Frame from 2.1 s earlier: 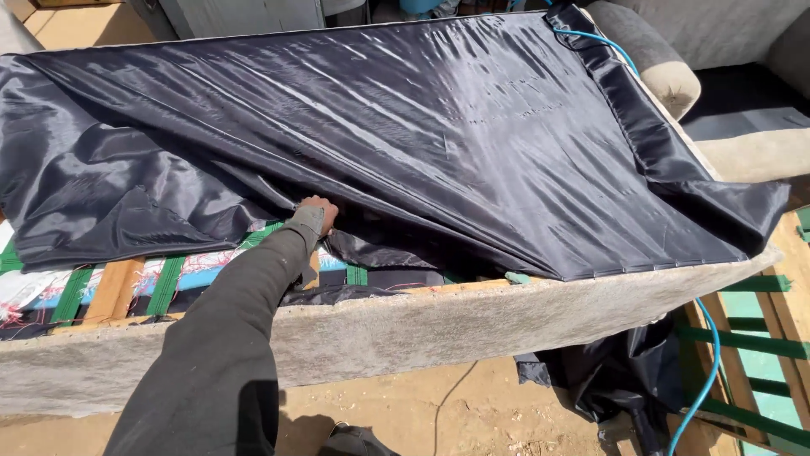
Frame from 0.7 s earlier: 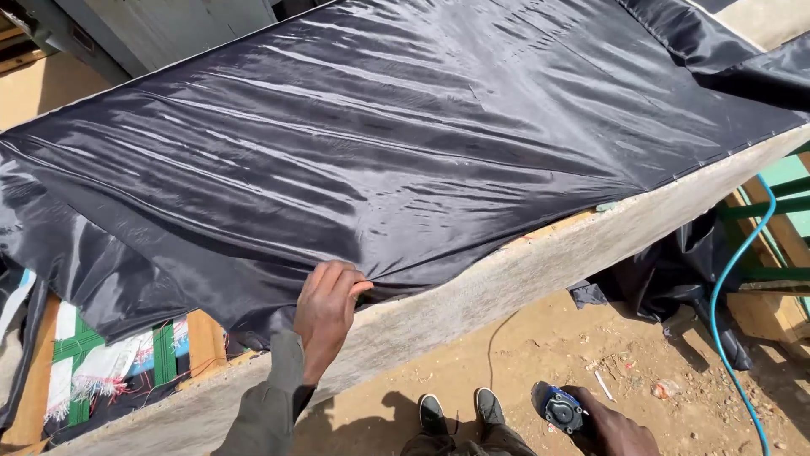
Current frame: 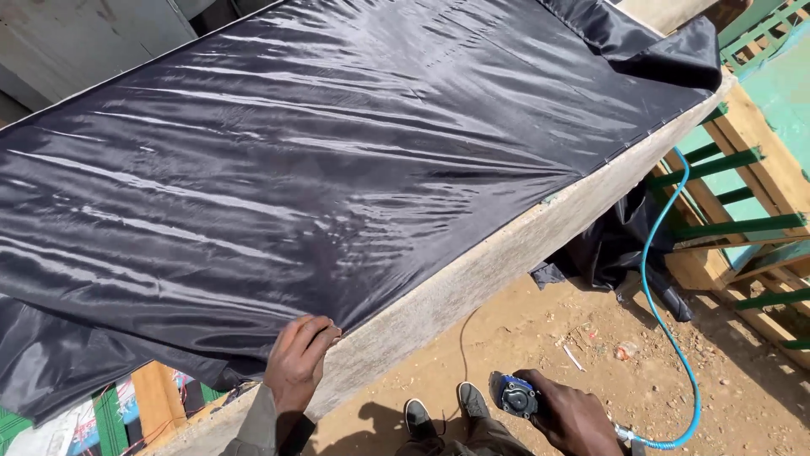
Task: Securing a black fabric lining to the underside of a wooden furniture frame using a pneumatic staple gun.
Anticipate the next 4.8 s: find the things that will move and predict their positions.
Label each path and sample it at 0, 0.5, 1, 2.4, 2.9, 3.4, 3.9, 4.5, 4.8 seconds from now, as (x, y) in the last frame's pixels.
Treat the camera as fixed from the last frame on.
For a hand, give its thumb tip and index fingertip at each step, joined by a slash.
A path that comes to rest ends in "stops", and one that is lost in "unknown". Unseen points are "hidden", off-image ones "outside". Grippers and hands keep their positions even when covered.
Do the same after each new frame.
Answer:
black satin lining fabric: (329, 171) (332, 143) (349, 138) (337, 160) (338, 163) (329, 163) stops
blue pneumatic staple gun: (515, 396) (566, 279) (563, 206) (564, 309) (569, 313) (561, 320) (567, 317) (555, 327) (551, 333)
left hand: (325, 335)/(336, 331) (284, 260)/(309, 252) (291, 269)/(320, 262) (350, 297)/(357, 302) (348, 283)/(363, 283) (355, 268)/(361, 266) (361, 296)/(377, 281) (382, 284)/(384, 280) (363, 299)/(388, 296)
right hand: (536, 417)/(518, 380) (572, 309)/(578, 268) (566, 225)/(573, 194) (569, 333)/(570, 294) (570, 334)/(576, 297) (563, 344)/(567, 306) (565, 337)/(575, 302) (557, 348)/(560, 310) (554, 355)/(555, 315)

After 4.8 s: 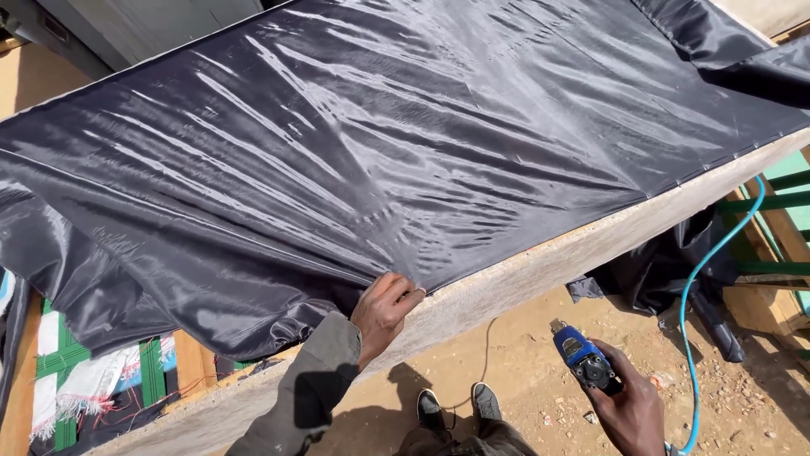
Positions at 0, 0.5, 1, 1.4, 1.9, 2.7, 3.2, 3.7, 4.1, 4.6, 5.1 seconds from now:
black satin lining fabric: (380, 152) (362, 163) (355, 162) (343, 166) (339, 167) (324, 163) (326, 166) (333, 163) (332, 167) (339, 165) (382, 144)
blue pneumatic staple gun: (586, 360) (567, 394) (542, 386) (512, 387) (507, 395) (459, 285) (450, 276) (488, 263) (500, 255) (524, 247) (541, 235)
left hand: (394, 294)/(420, 295) (400, 305)/(414, 315) (381, 307)/(419, 299) (384, 289)/(421, 283) (388, 300)/(420, 295) (404, 321)/(402, 328) (403, 308)/(400, 322) (402, 310)/(413, 307) (395, 308)/(410, 309) (397, 308)/(416, 302) (394, 311)/(414, 298)
right hand: (586, 383)/(594, 341) (572, 427)/(575, 375) (548, 415)/(551, 367) (520, 415)/(520, 369) (517, 429)/(513, 375) (458, 306)/(470, 283) (452, 299)/(451, 261) (495, 286)/(491, 239) (507, 275)/(504, 226) (534, 270)/(531, 216) (556, 255)/(543, 209)

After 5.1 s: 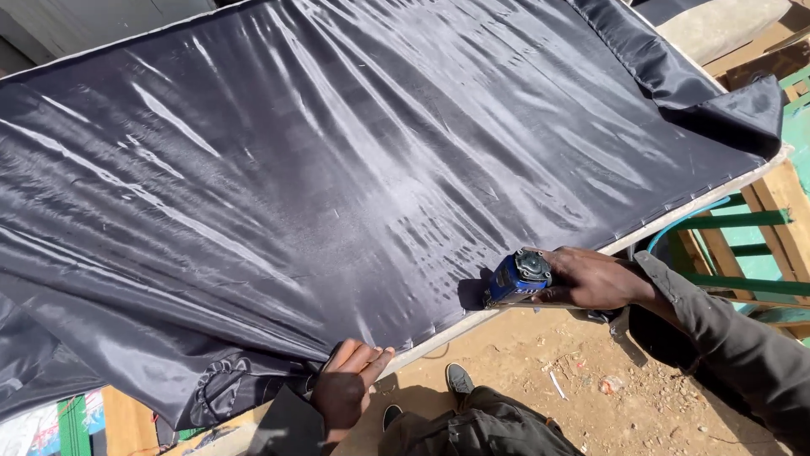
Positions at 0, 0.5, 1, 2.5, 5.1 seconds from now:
black satin lining fabric: (354, 177) (399, 175) (411, 172) (423, 170) (227, 236)
blue pneumatic staple gun: (521, 276) (530, 272) (559, 262) (623, 222) hidden
left hand: (368, 362)/(391, 347) (355, 368)/(393, 345) (394, 397)/(387, 351) (381, 361)/(397, 343) (69, 447)/(72, 438)
right hand: (537, 301)/(522, 247) (552, 288)/(527, 242) (594, 277)/(556, 231) (643, 240)/(623, 212) unknown

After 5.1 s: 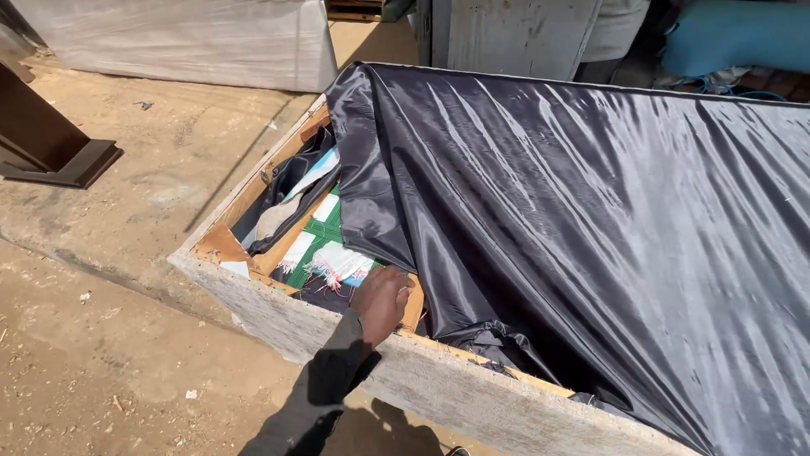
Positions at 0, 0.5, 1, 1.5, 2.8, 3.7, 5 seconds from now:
black satin lining fabric: (620, 241) (614, 234) (545, 227) (471, 220) (504, 215) (466, 220) (458, 220)
left hand: (407, 292)/(409, 288) (405, 266)/(401, 249) unknown

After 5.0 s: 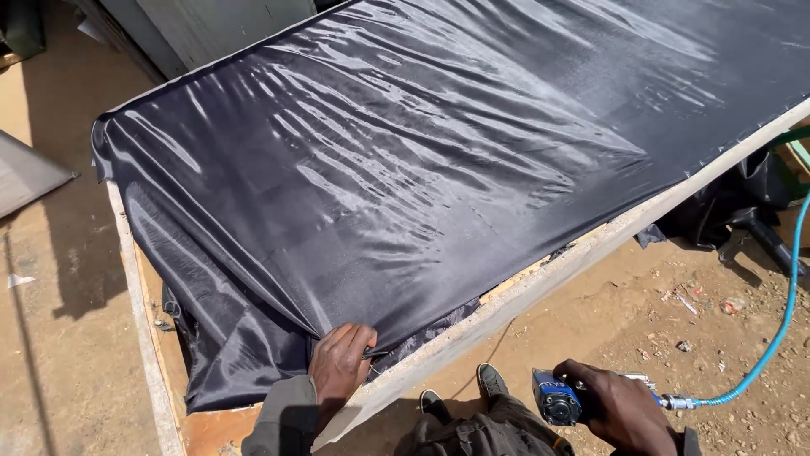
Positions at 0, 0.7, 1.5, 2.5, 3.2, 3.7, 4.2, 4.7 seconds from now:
black satin lining fabric: (443, 158) (409, 181) (398, 185) (350, 195) (360, 188) (362, 190) (368, 187) (383, 185)
blue pneumatic staple gun: (558, 399) (523, 387) (530, 363) (423, 327) (462, 309) (467, 307) (492, 289) (512, 274)
left hand: (349, 357)/(366, 348) (356, 344)/(363, 342) (369, 370)/(378, 364) (377, 387)/(371, 396) (367, 379)/(379, 368) (363, 376)/(380, 364) (361, 372)/(377, 363) (358, 369)/(376, 362)
right hand: (590, 411)/(559, 373) (558, 398)/(522, 356) (581, 379)/(523, 333) (438, 344)/(418, 296) (479, 327)/(457, 278) (482, 326)/(463, 275) (507, 310)/(485, 264) (528, 294)/(503, 247)

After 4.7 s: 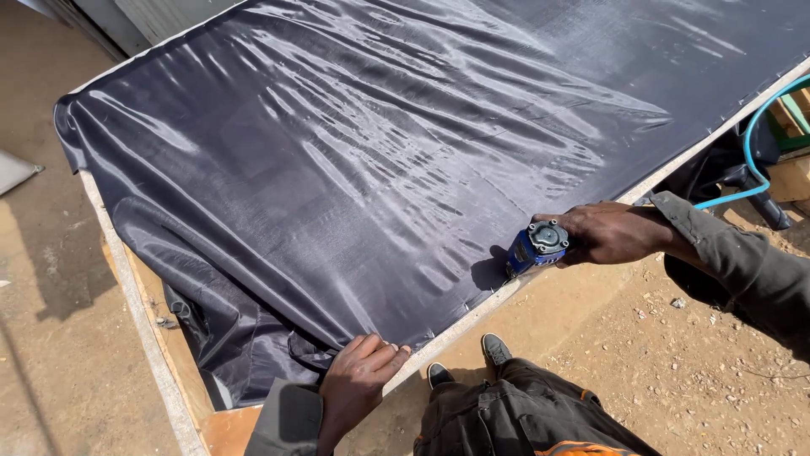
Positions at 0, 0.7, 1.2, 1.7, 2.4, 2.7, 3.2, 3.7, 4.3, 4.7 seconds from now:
black satin lining fabric: (399, 158) (423, 149) (429, 142) (432, 143) (448, 135) (451, 138) (460, 135) (471, 132) (477, 134) (479, 131)
blue pneumatic staple gun: (539, 247) (559, 225) (552, 244) (537, 250) (568, 226) (566, 225) (588, 204) (640, 160) (621, 177) (642, 167)
left hand: (386, 356)/(405, 347) (389, 357)/(406, 346) (392, 354)/(398, 342) (383, 368)/(405, 339) (389, 351)/(404, 338) (393, 346)/(405, 334) (396, 346)/(402, 339) (390, 349)/(398, 339) (392, 350)/(392, 338) (388, 354)/(389, 342)
right hand: (558, 266)/(528, 219) (582, 238)/(551, 198) (573, 261)/(541, 218) (560, 259)/(534, 233) (593, 244)/(558, 201) (590, 235)/(558, 205) (613, 218)/(580, 185) (663, 177)/(633, 149) (645, 192)/(606, 160) (666, 182)/(627, 147)

